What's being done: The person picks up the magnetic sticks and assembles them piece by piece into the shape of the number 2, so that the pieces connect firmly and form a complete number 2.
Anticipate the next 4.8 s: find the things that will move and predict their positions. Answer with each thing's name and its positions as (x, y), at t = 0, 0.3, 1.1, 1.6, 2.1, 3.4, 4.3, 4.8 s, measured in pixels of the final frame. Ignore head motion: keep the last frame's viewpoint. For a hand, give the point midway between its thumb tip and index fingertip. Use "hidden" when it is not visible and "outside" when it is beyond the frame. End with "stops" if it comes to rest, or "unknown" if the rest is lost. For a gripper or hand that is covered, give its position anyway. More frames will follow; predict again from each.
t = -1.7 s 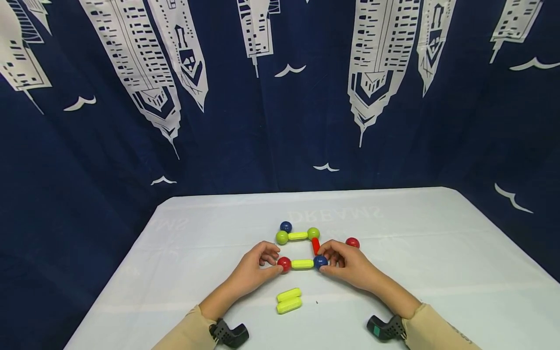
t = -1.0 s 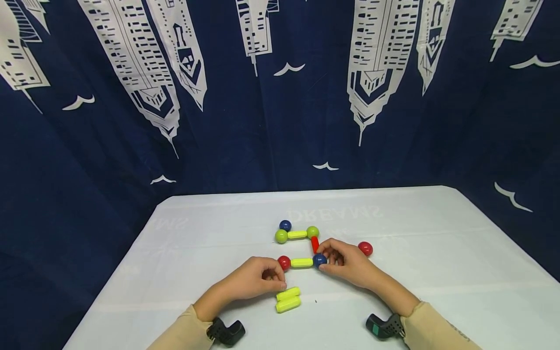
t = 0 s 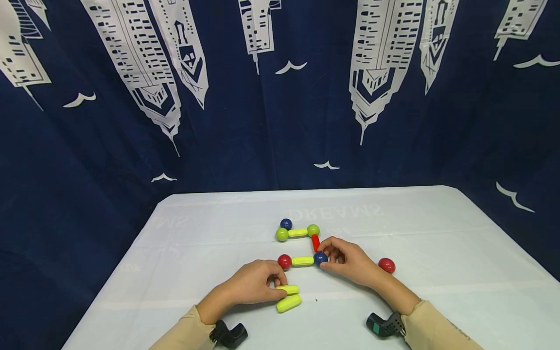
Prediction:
yellow-green magnetic stick: (288, 290) (286, 285) (275, 275) (276, 273) (286, 276) stops
red magnetic ball: (386, 265) (386, 265) (386, 265) (386, 265) (386, 265) (386, 265) (386, 265) (484, 341)
left hand: (291, 291) (290, 287) (280, 279) (281, 278) (294, 276) (297, 250) (298, 252) (295, 255)
right hand: (325, 259) (325, 259) (324, 256) (325, 256) (324, 256) (326, 252) (488, 333) (489, 341)

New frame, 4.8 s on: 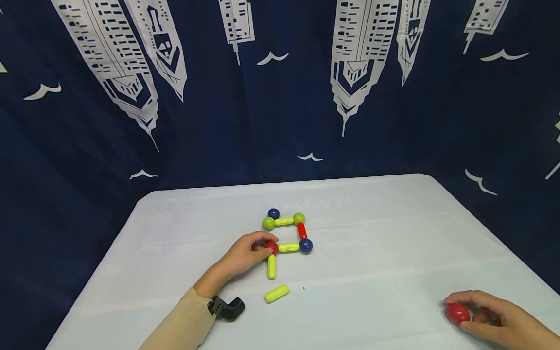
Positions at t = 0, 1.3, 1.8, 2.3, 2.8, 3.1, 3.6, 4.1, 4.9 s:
red magnetic ball: (457, 313) (316, 259) (287, 269) (282, 274) (277, 278) stops
right hand: (460, 314) (321, 260) (291, 269) (284, 274) (280, 278) (279, 278) (276, 277) (276, 276) (290, 290)

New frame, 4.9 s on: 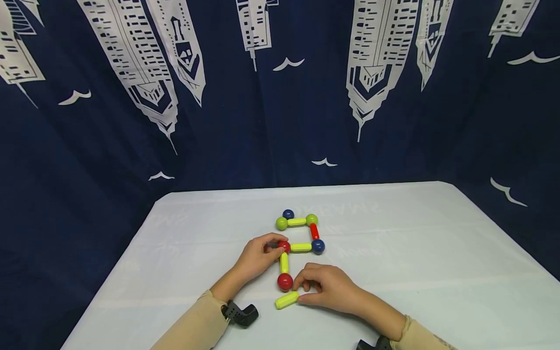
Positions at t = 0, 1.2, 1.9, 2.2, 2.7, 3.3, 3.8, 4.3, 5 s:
yellow-green magnetic stick: (287, 299) (304, 278) (305, 281) stops
left hand: (292, 245) (292, 246) (292, 246) (292, 246) (290, 245) (295, 281) stops
right hand: (301, 295) (320, 280) (320, 281) (319, 281) (319, 276) (319, 269) (311, 218) (294, 208) (291, 212)

